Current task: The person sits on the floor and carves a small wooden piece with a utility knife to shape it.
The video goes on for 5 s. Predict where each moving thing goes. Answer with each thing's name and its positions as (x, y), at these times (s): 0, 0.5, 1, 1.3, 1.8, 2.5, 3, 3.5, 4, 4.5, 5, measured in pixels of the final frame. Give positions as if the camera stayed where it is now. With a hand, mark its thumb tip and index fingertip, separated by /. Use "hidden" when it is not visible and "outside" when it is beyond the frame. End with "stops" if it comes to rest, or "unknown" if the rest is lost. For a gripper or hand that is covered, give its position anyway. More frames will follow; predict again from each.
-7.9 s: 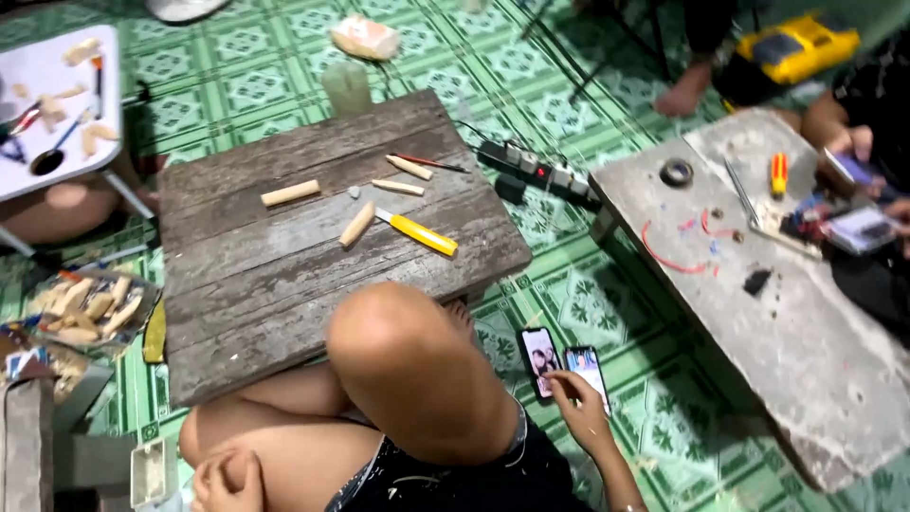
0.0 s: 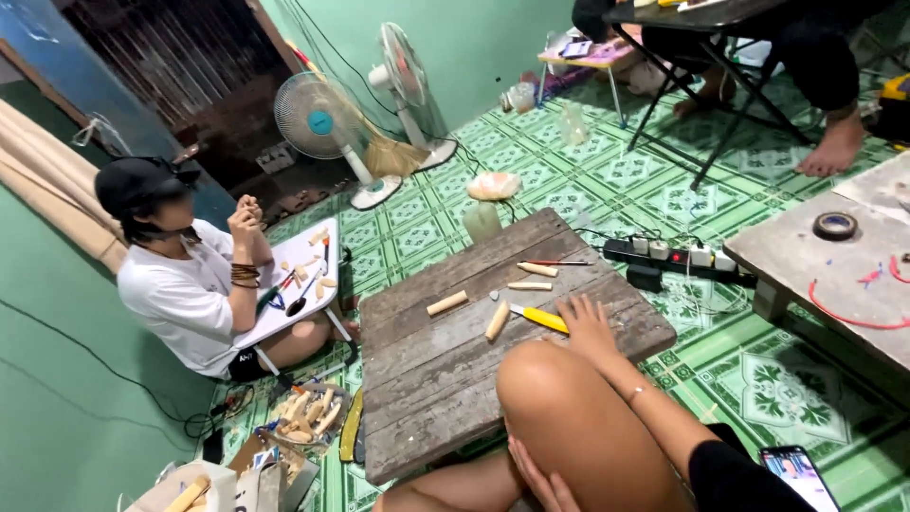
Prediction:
yellow utility knife: (542, 319) (542, 319) (542, 319) (542, 319) (542, 319) (548, 320) (521, 336) (512, 342) (523, 336) (494, 301) (477, 290)
tapered wooden piece: (496, 320) (496, 320) (496, 320) (496, 320) (496, 320) (496, 320) (496, 320) (478, 330) (478, 342) (489, 349) (471, 326)
right hand: (546, 335)/(555, 301) (540, 316)/(545, 299) (547, 319)/(548, 302) (549, 320)/(551, 307) (554, 326)/(556, 310) (555, 327)/(558, 312) (534, 343)/(535, 323) (539, 348)/(533, 327) (540, 345)/(539, 327) (519, 312)/(516, 301) (512, 324)/(508, 308)

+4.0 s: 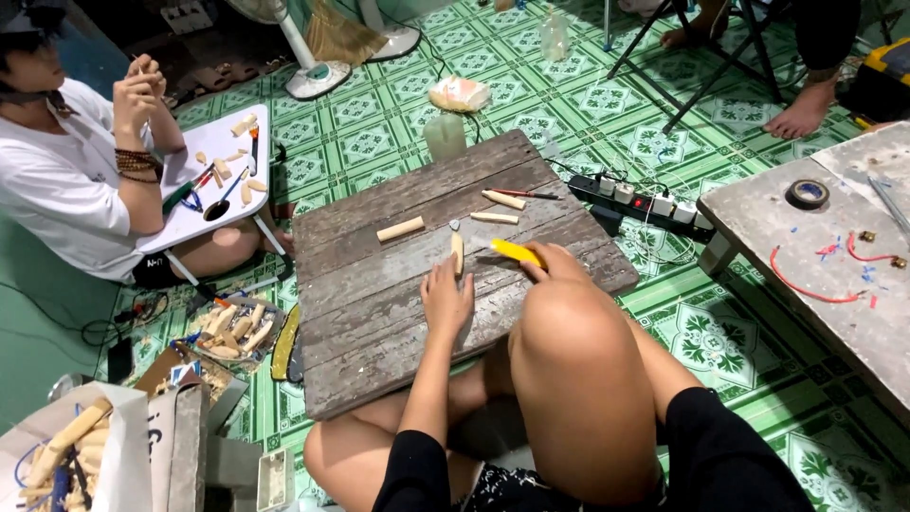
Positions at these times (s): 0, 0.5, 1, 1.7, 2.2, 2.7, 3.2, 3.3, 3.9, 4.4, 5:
yellow utility knife: (513, 252) (494, 213) (476, 204) (468, 217) (457, 227) (456, 228) (467, 228) (467, 228) (464, 223) (472, 217) (470, 218)
tapered wooden piece: (456, 253) (466, 263) (454, 238) (445, 240) (441, 243) (440, 241) (452, 250) (452, 248) (447, 236) stops
left hand: (468, 273)/(455, 255) (473, 273)/(464, 257) (469, 251)/(454, 237) (464, 264)/(457, 237) (468, 260)/(456, 234) (466, 264)/(456, 230) (476, 275)/(471, 245) (475, 274)/(472, 245) (468, 267)/(462, 233) stops
right hand: (520, 265)/(522, 248) (507, 228)/(505, 217) (496, 240)/(493, 223) (488, 253)/(479, 236) (486, 260)/(482, 243) (483, 263)/(480, 249) (488, 265)/(484, 254) (488, 264)/(484, 254) (489, 261)/(479, 242) stops

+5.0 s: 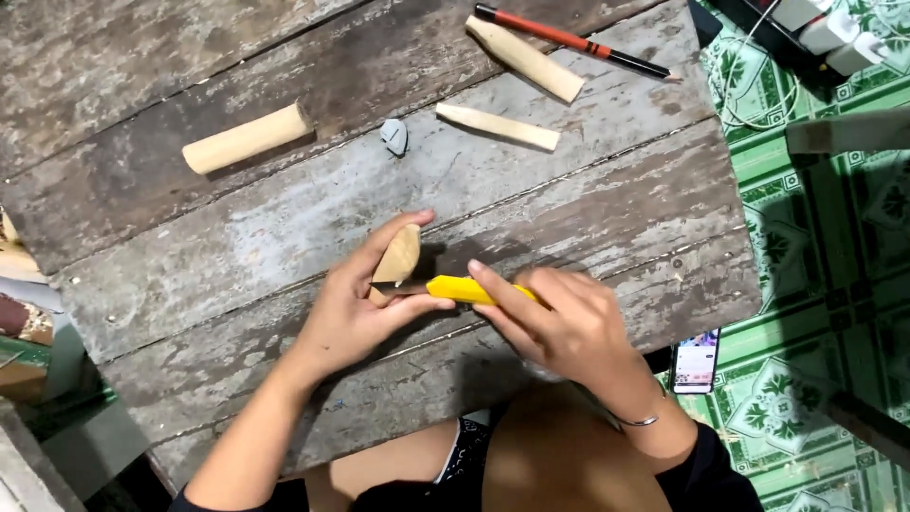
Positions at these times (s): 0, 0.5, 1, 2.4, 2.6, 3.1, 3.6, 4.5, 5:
tapered wooden piece: (395, 262) (381, 257) (414, 279) stops
left hand: (440, 313)/(425, 219) (440, 321)/(408, 199) (457, 324)/(450, 242) (458, 321)/(438, 220) (458, 318)/(441, 219) (454, 321)/(446, 234) (458, 319)/(444, 240) stops

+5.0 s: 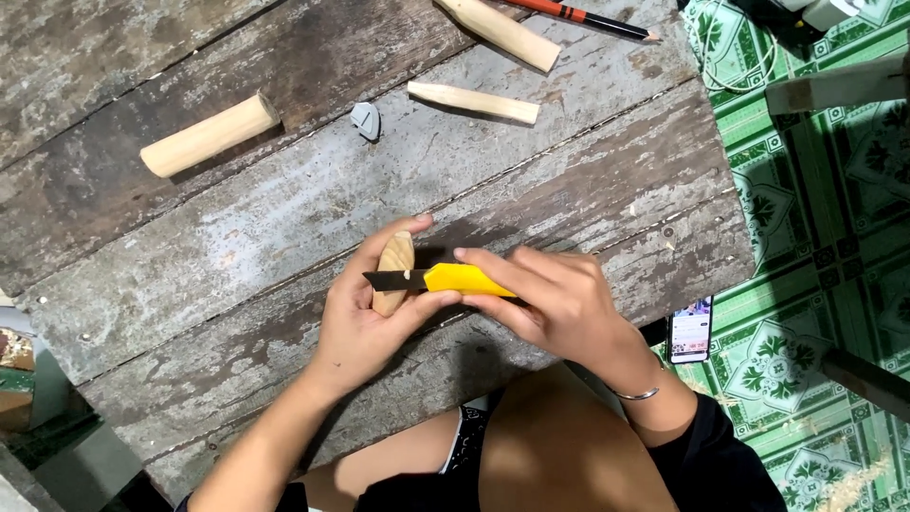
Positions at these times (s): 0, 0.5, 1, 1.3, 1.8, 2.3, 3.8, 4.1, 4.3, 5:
left hand: (447, 303)/(421, 222) (443, 315)/(428, 226) (446, 314)/(425, 229) (446, 310)/(423, 228) (444, 311)/(423, 226) (446, 312)/(426, 224) (451, 305)/(417, 220) (450, 302)/(414, 212) (450, 303)/(414, 205) (451, 302)/(422, 210)

